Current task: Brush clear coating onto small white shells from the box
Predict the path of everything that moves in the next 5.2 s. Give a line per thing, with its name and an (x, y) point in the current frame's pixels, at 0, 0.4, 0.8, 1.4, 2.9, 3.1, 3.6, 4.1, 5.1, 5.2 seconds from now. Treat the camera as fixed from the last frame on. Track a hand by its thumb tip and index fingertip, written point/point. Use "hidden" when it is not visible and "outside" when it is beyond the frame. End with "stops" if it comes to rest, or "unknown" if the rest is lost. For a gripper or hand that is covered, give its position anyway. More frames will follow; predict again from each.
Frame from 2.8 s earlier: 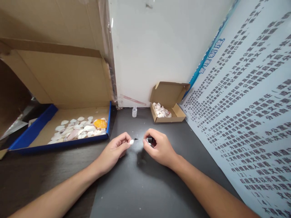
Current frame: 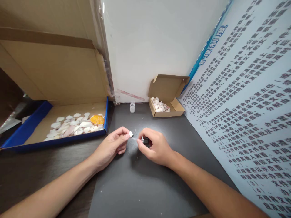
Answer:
black cap with applicator brush: (145, 141) (145, 140) (146, 137) (147, 137) (147, 138) (146, 139) (145, 137) (146, 135) (147, 136) (146, 137)
right hand: (139, 141)/(140, 144) (140, 141)/(142, 144) (141, 138)/(143, 141) (142, 137)/(144, 141) (142, 138)/(144, 141) (140, 139)/(142, 143) (141, 137)/(143, 141) (142, 135)/(143, 138) (141, 136)/(141, 138) (141, 137)/(141, 139)

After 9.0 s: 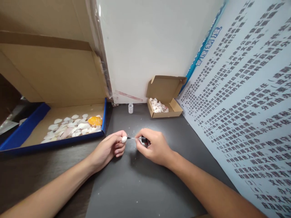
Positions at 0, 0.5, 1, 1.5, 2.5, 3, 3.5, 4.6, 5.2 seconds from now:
left hand: (126, 140)/(122, 143) (128, 139)/(124, 143) (129, 136)/(127, 140) stops

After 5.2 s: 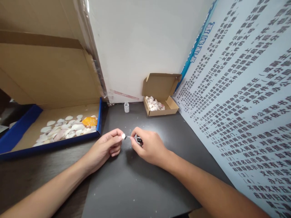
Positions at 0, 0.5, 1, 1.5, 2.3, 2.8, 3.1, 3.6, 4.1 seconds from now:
black cap with applicator brush: (139, 140) (138, 138) (139, 141) (137, 140) (141, 130) (140, 136) (140, 137) (140, 134) (138, 139)
right hand: (132, 139)/(133, 141) (133, 139)/(136, 142) (135, 142)/(137, 144) (131, 141)/(131, 143) (136, 131)/(135, 133) (133, 137)/(132, 139) (131, 139)/(132, 142) (134, 135)/(133, 138) (131, 141)/(130, 142)

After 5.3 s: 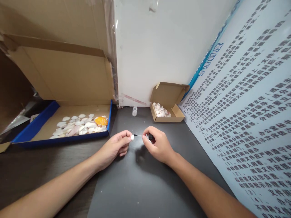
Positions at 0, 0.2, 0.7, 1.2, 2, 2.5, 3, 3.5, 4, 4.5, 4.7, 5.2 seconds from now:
small white shell: (132, 137) (129, 135) (132, 132) (130, 134) stops
black cap with applicator brush: (149, 137) (143, 132) (142, 125) (143, 122) (138, 129) (138, 133) (139, 131) (138, 132) (141, 129) (142, 131) (140, 130) (142, 128)
left hand: (134, 138)/(131, 140) (132, 136)/(129, 138) (132, 135)/(130, 135) (130, 135)/(129, 136) (128, 133)/(126, 137) (128, 133)/(124, 137) (128, 133)/(123, 138) stops
right hand: (143, 139)/(143, 141) (140, 136)/(140, 137) (139, 129)/(139, 132) (141, 125)/(141, 127) (136, 131)/(138, 130) (136, 135)/(139, 134) (136, 134)/(138, 134) (134, 135)/(138, 134) (137, 132)/(139, 134) (138, 134)/(141, 135) (135, 133)/(137, 135) (138, 130)/(139, 131)

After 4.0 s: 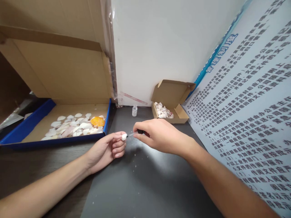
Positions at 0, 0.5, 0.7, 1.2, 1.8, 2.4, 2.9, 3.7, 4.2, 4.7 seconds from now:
black cap with applicator brush: (140, 131) (141, 134) (139, 133) (141, 131) (142, 137) (139, 135) (140, 132) (143, 133) (140, 135) (142, 133)
left hand: (124, 136)/(119, 142) (125, 137)/(119, 142) (125, 137)/(120, 141) (125, 137)/(120, 143) (125, 137)/(122, 142) (125, 137)/(121, 142) (126, 138)/(122, 142) (128, 140)/(125, 143) stops
right hand: (135, 135)/(138, 137) (137, 137)/(140, 139) (133, 137)/(135, 138) (137, 133)/(138, 134) (138, 139)/(145, 140) (134, 137)/(142, 139) (138, 133)/(143, 140) (141, 133)/(147, 140) (137, 137)/(140, 140) (138, 135)/(141, 137)

